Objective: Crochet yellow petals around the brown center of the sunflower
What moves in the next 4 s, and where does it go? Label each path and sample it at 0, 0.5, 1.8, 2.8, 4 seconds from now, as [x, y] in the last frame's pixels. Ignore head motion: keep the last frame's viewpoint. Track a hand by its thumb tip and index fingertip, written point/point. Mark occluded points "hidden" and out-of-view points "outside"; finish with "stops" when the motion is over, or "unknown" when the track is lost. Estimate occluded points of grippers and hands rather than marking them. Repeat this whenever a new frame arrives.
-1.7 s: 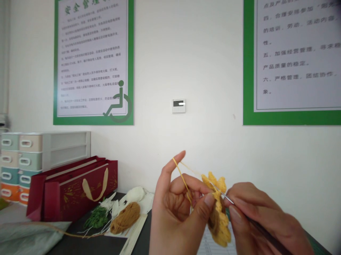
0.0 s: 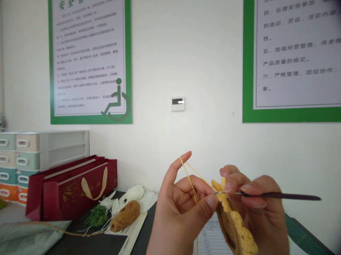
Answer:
yellow and brown crocheted sunflower: [232, 222] [239, 222] [224, 222] [227, 218] [218, 214]
dark-handled crochet hook: [267, 196] [268, 191] [275, 201] [257, 236] [249, 186]
left hand: [223, 193]/[187, 155] [225, 194]/[179, 148] [220, 195]/[184, 153] [223, 197]/[187, 157] [215, 186]/[180, 150]
right hand: [256, 201]/[250, 196] [246, 194]/[233, 195] [256, 202]/[254, 204] [236, 214]/[241, 217] [246, 185]/[235, 189]

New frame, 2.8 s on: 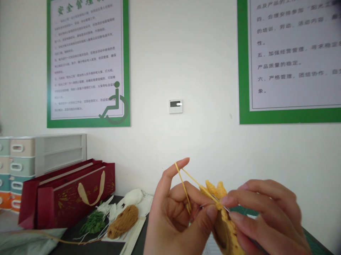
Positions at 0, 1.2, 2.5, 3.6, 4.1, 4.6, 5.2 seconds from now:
yellow and brown crocheted sunflower: [224, 222] [216, 219] [211, 212] [212, 207] [214, 215] [219, 215] [227, 213]
dark-handled crochet hook: [254, 240] [246, 189] [254, 228] [270, 223] [263, 225] [251, 205] [257, 204]
left hand: [220, 201]/[185, 160] [212, 190]/[178, 153] [209, 191]/[169, 155] [208, 190]/[172, 155] [211, 193]/[168, 155] [218, 196]/[166, 152] [225, 202]/[188, 159]
right hand: [234, 217]/[238, 221] [242, 188]/[233, 192] [228, 215]/[226, 209] [245, 205]/[238, 200] [240, 210]/[246, 207] [232, 199]/[228, 200] [236, 201]/[232, 204]

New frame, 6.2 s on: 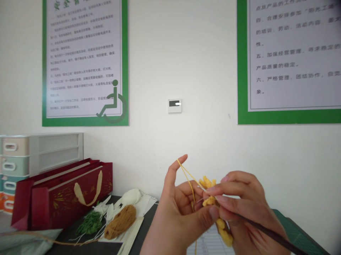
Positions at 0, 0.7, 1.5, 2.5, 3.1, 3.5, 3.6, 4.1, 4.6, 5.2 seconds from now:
yellow and brown crocheted sunflower: [219, 215] [209, 199] [214, 202] [210, 200] [211, 199] [212, 201] [212, 203] [213, 204] stops
dark-handled crochet hook: [254, 224] [263, 224] [259, 188] [271, 233] [265, 228] [273, 210] [274, 207] [276, 204] stops
left hand: [226, 205]/[184, 158] [210, 185]/[181, 156] [210, 188]/[182, 156] [210, 189]/[183, 157] [208, 185]/[186, 160] [208, 187]/[185, 161] [208, 189]/[185, 161] [209, 189]/[186, 162] [211, 189]/[189, 162] [212, 191]/[184, 160]
right hand: [221, 203]/[217, 203] [221, 200]/[221, 197] [248, 192]/[240, 190] [232, 215]/[230, 205] [233, 211]/[231, 202] [247, 201]/[243, 197] [248, 199]/[244, 196] [250, 200]/[246, 197] [250, 197]/[246, 193] [249, 199]/[245, 198]

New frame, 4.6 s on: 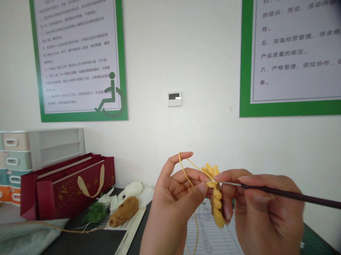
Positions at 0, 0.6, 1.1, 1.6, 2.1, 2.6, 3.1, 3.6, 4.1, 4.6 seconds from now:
yellow and brown crocheted sunflower: [215, 197] [215, 196] [213, 197] [213, 197] [213, 194] [214, 191] [220, 204] [226, 204] [222, 203] [222, 202]
dark-handled crochet hook: [281, 193] [279, 193] [275, 211] [274, 214] [266, 209] [247, 213] [246, 174] [249, 215] [284, 191] [271, 200]
left hand: [212, 180]/[189, 154] [213, 181]/[184, 152] [213, 180]/[184, 152] [212, 179]/[186, 154] [213, 181]/[184, 153] [214, 178]/[171, 146] [214, 179]/[185, 148] [225, 189]/[198, 155] [219, 188]/[196, 151] [218, 181]/[192, 150]
right hand: [253, 187]/[248, 183] [251, 189]/[247, 188] [239, 203]/[238, 196] [238, 201]/[235, 193] [228, 192]/[227, 190] [221, 196]/[222, 193] [235, 173]/[228, 185] [232, 198]/[233, 199] [260, 187]/[252, 187] [235, 186]/[237, 186]

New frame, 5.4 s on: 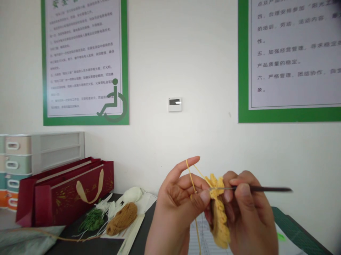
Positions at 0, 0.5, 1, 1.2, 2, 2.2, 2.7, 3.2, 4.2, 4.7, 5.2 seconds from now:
yellow and brown crocheted sunflower: [218, 212] [226, 210] [228, 219] [226, 221] [216, 211] [216, 211] [215, 202] [213, 210] [218, 210] [225, 201] [218, 211]
dark-handled crochet hook: [252, 188] [271, 214] [263, 189] [268, 189] [271, 202] [272, 221] [252, 222] [270, 192] [274, 195] [251, 226] [251, 187]
left hand: [216, 191]/[199, 158] [228, 201]/[204, 159] [219, 194]/[201, 161] [218, 192]/[200, 163] [208, 188]/[195, 164] [209, 187]/[194, 164] [215, 190]/[192, 164] [210, 188]/[193, 162] [217, 194]/[204, 167] [230, 202]/[211, 167] [215, 192]/[203, 165]
right hand: [241, 185]/[236, 192] [233, 197]/[231, 200] [248, 194]/[242, 191] [248, 193]/[242, 190] [238, 198]/[231, 197] [233, 205]/[227, 203] [222, 202]/[221, 208] [246, 189]/[236, 193] [256, 192]/[247, 196] [231, 201]/[230, 208] [246, 187]/[239, 197]

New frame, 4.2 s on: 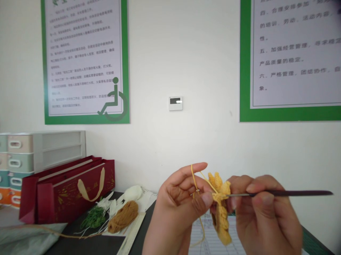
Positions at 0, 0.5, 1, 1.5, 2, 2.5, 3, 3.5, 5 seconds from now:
yellow and brown crocheted sunflower: [221, 208] [227, 200] [220, 209] [230, 211] [225, 216] [220, 215] [218, 214] [219, 205] [227, 213]
dark-handled crochet hook: [277, 193] [254, 224] [254, 186] [262, 220] [265, 186] [283, 191] [284, 219] hidden [271, 217]
left hand: [219, 193]/[206, 165] [232, 201]/[213, 165] [217, 190]/[205, 163] [234, 206]/[215, 164] [221, 193]/[208, 166] [217, 193]/[206, 170] [214, 190]/[204, 170] [220, 192]/[205, 168] [225, 197]/[214, 167]
right hand: [258, 190]/[249, 194] [233, 200]/[233, 206] [249, 186]/[242, 195] [234, 193]/[232, 199] [252, 192]/[244, 187] [254, 196]/[247, 192] [238, 204]/[233, 205] [227, 204]/[233, 211] [243, 207]/[244, 206]

